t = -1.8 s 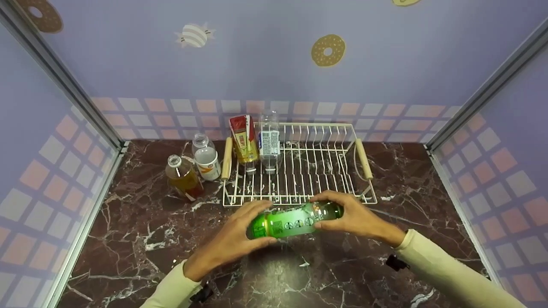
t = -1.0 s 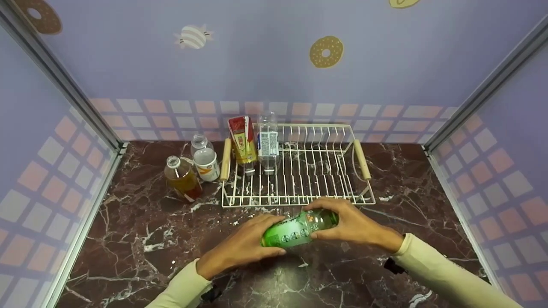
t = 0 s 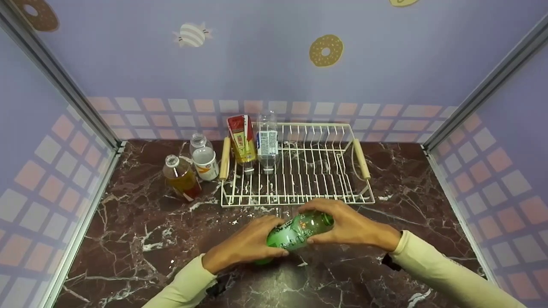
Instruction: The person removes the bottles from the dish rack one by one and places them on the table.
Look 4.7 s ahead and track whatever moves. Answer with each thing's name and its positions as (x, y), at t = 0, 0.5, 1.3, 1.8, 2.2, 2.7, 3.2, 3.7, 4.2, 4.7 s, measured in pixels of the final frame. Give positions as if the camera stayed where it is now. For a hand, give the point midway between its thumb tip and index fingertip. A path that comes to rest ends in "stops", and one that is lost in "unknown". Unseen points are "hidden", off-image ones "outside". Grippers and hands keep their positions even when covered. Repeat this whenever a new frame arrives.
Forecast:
green plastic bottle: (295, 233) (292, 231) (290, 224) (295, 223) stops
left hand: (285, 233) (284, 233) (283, 227) (289, 224) (294, 224) stops
right hand: (300, 223) (309, 208) (318, 193) (321, 188) (322, 187) (323, 187) (325, 188) (325, 188) (325, 187) (322, 184)

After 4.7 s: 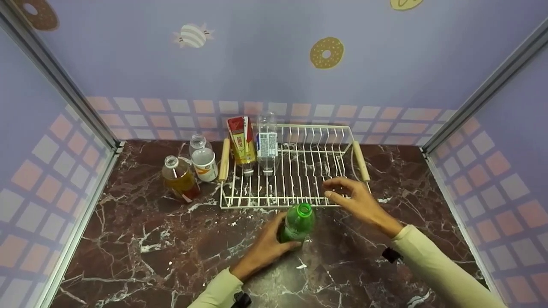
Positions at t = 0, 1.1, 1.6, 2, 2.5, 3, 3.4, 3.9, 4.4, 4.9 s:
left hand: (295, 224) (236, 222) (221, 207) (223, 196) (230, 187) stops
right hand: (322, 186) (327, 182) (328, 182) (329, 182) (329, 183) (328, 182) (322, 174) (311, 157) (301, 147) (293, 144)

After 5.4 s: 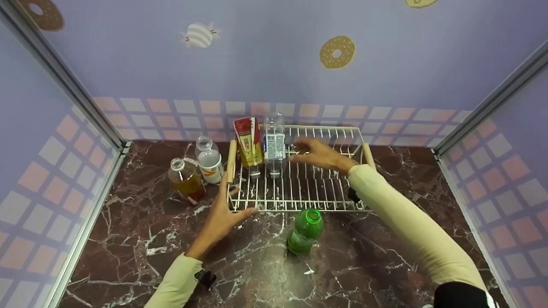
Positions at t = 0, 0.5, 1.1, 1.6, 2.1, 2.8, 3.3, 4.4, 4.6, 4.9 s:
clear bottle with blue and white label: (275, 145) (275, 145) (274, 146) (275, 145) (275, 146) (294, 148) (306, 155) (307, 164) stops
right hand: (286, 148) (278, 146) (275, 142) (276, 142) (278, 144) (296, 152) (312, 161) (319, 168) stops

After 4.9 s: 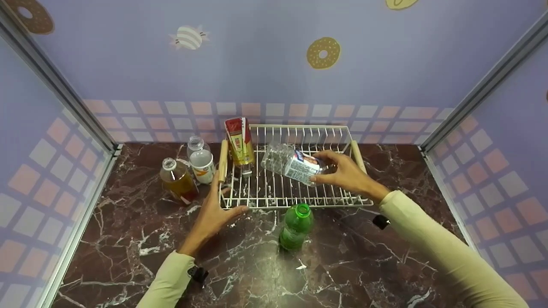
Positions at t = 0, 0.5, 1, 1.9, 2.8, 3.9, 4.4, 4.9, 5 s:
clear bottle with blue and white label: (295, 164) (297, 169) (297, 174) (295, 175) (289, 177) (277, 179) (250, 180) (217, 190) (213, 192)
left hand: (230, 185) (229, 184) (243, 180) (270, 178) (276, 176) (268, 182) (239, 183) (211, 195) (207, 198)
right hand: (309, 166) (310, 167) (309, 169) (307, 169) (299, 174) (291, 173) (303, 169) (307, 168) (307, 168)

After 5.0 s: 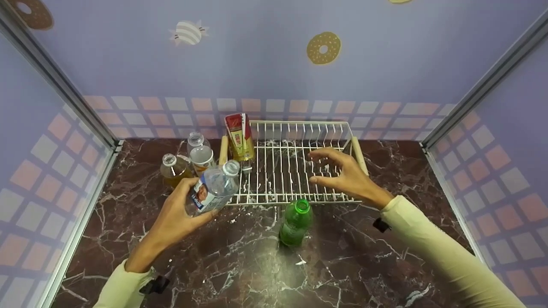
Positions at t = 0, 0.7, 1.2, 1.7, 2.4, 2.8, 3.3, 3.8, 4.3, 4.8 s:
clear bottle with blue and white label: (211, 187) (195, 202) (188, 206) (188, 205) (186, 204) stops
left hand: (207, 194) (192, 204) (187, 206) (188, 205) (182, 202) (175, 194) (180, 183) (220, 187) (237, 187) (235, 183)

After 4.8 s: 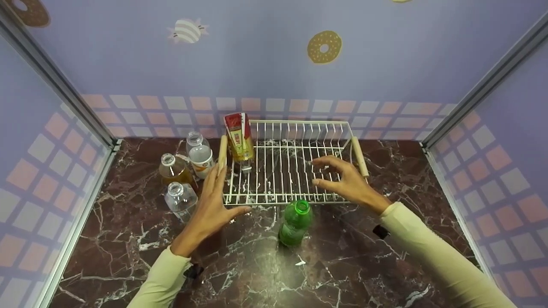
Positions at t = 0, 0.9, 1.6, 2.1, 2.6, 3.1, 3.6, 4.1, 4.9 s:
bottle with red and gold label: (241, 140) (241, 140) (241, 140) (241, 140) (241, 140) (241, 140) (240, 141) (239, 139) (270, 143)
right hand: (310, 170) (304, 165) (290, 152) (277, 145) (260, 145) (251, 145) (242, 141) (241, 142) (276, 152)

